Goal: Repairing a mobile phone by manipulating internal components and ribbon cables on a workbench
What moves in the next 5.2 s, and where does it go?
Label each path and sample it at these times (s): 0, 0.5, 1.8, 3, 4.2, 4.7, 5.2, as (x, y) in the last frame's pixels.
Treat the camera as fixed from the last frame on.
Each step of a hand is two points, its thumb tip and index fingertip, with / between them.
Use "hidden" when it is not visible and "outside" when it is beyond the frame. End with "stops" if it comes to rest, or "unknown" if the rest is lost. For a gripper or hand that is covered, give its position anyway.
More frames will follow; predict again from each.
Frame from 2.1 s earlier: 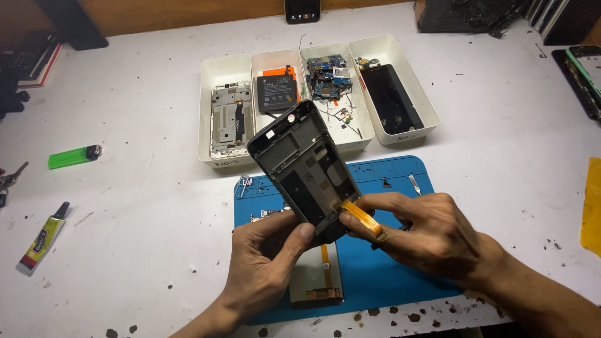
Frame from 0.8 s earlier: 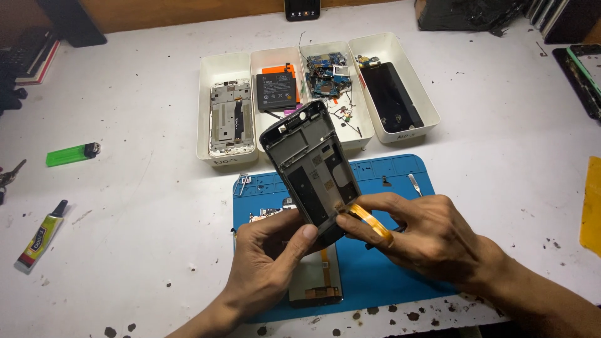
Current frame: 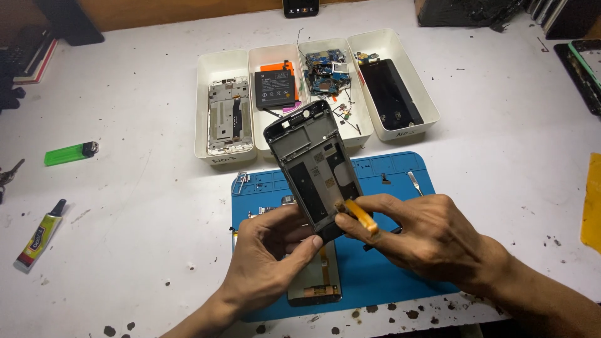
phone midframe with orange ribbon cable: (314, 173) (314, 172) (315, 167) (318, 157) (322, 161) stops
thin black hand tool: (394, 231) (393, 232) (384, 213) (382, 209) (385, 211) stops
left hand: (321, 239)/(327, 206) (327, 242)/(325, 209) (315, 230)/(319, 207) (319, 212)/(320, 185) (321, 218)/(322, 193) (322, 222)/(321, 198) (321, 224)/(322, 203)
right hand: (365, 219)/(339, 217) (361, 226)/(338, 221) (352, 222)/(350, 223) (351, 214)/(353, 224) (355, 213)/(365, 227) (355, 214)/(360, 226) (357, 214)/(355, 222)

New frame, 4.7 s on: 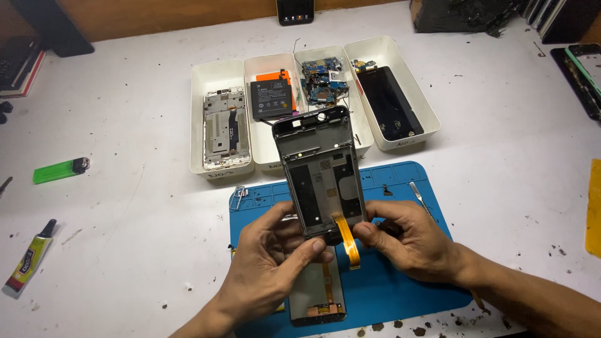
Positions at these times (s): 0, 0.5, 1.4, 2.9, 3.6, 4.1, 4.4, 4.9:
phone midframe with orange ribbon cable: (320, 175) (325, 176) (326, 194) (320, 171) (288, 207) (288, 211) (288, 215) (291, 229)
left hand: (324, 242)/(322, 215) (322, 244)/(323, 221) (316, 240)/(304, 198) (328, 247)/(313, 221) (334, 256)/(332, 231) (335, 260)/(323, 225) (336, 261)/(326, 226) (335, 267)/(316, 209)
right hand: (358, 231)/(363, 242) (359, 230)/(357, 237) (363, 212)/(374, 235) (363, 222)/(359, 230) (357, 218)/(342, 197) (349, 244)/(338, 193) (350, 248)/(338, 193) (359, 265)/(349, 193)

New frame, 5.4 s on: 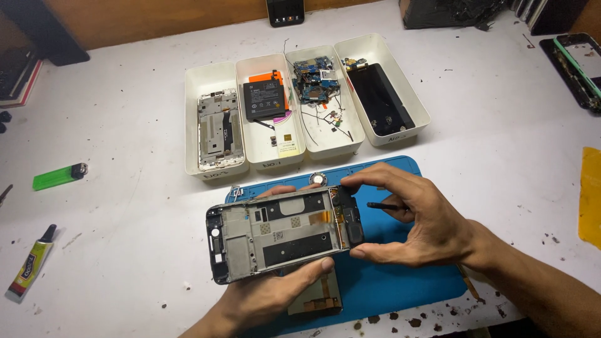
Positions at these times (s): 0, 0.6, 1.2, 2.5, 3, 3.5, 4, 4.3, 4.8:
phone midframe with orange ribbon cable: (285, 233) (285, 235) (285, 235) (288, 241) (290, 244) (292, 245) (290, 241) (287, 232) (282, 230)
thin black hand tool: (386, 207) (384, 206) (383, 205) (382, 207) (382, 207) (381, 206) (383, 210) (381, 210) (373, 214)
left hand: (292, 274)/(324, 259) (330, 257)/(292, 190) (305, 288)/(328, 264) (335, 259)/(307, 197) (338, 265)/(304, 197) (339, 267)/(308, 198) (331, 276)/(321, 221) (333, 261)/(307, 191) (327, 259)/(321, 222)
right hand: (357, 253)/(345, 181) (357, 252)/(342, 183) (356, 253)/(341, 186) (357, 260)/(338, 195) (358, 262)/(340, 200) (356, 262)/(341, 200) (356, 263)/(341, 199) (356, 258)/(346, 197) (350, 251)/(343, 195)

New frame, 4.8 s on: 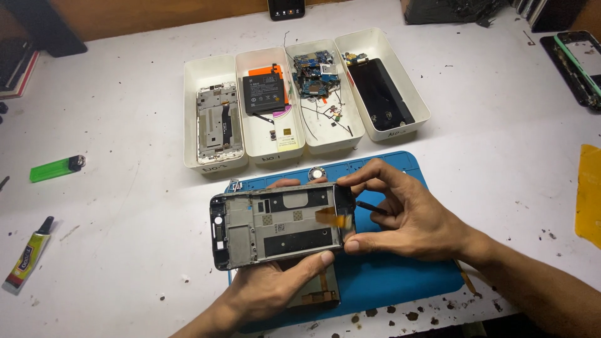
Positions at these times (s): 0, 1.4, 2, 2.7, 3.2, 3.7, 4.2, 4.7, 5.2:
left hand: (327, 253)/(322, 217) (330, 251)/(297, 187) (331, 253)/(300, 187) (328, 246)/(292, 184) (330, 253)/(294, 184) (329, 254)/(314, 197) (327, 253)/(296, 189) (332, 256)/(302, 182) (325, 255)/(308, 197)
right hand: (350, 246)/(344, 189) (348, 234)/(337, 185) (351, 238)/(322, 204) (343, 246)/(342, 162) (343, 252)/(341, 178) (344, 253)/(342, 180) (345, 257)/(344, 181) (347, 263)/(344, 185) (350, 257)/(340, 180)

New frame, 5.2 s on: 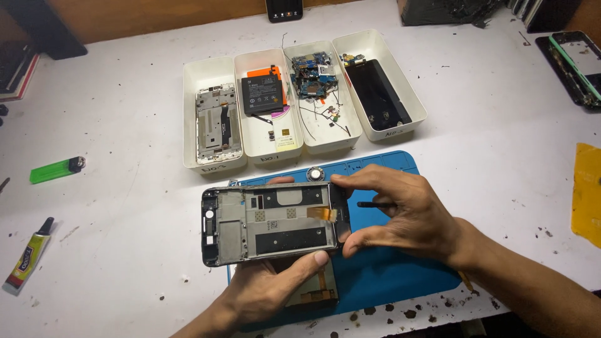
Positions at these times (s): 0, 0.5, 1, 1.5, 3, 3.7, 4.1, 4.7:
phone midframe with orange ribbon cable: (276, 223) (272, 225) (273, 227) (276, 227) (281, 230) (279, 233) (276, 232) (282, 234)
left hand: (323, 253)/(306, 196) (319, 247)/(304, 200) (322, 245)/(288, 180) (323, 245)/(289, 179) (327, 249)/(305, 189) (327, 245)/(296, 184) (325, 246)/(294, 184) (326, 247)/(299, 186)
right hand: (348, 255)/(337, 179) (341, 231)/(329, 174) (343, 242)/(328, 171) (346, 245)/(333, 174) (350, 252)/(335, 183) (350, 251)/(332, 176) (346, 248)/(335, 177) (349, 247)/(337, 180)

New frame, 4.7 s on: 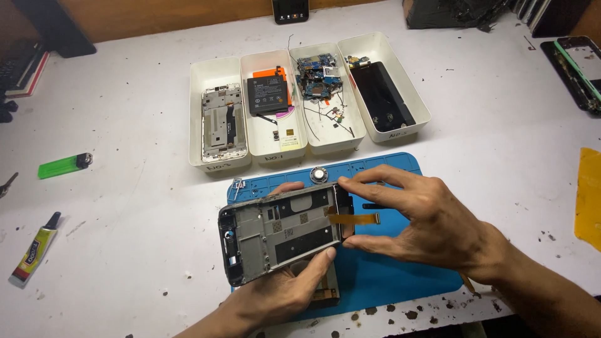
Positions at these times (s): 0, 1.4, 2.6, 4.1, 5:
phone midframe with orange ribbon cable: (285, 232) (275, 220) (269, 215) (305, 157) (311, 163)
left hand: (329, 245)/(303, 185) (321, 249)/(330, 224) (306, 256)/(322, 232) (314, 224)/(302, 188) (319, 223)/(318, 213)
right hand: (352, 246)/(341, 180) (349, 247)/(339, 177) (338, 224)/(327, 185) (342, 205)/(333, 199) (342, 213)/(342, 210)

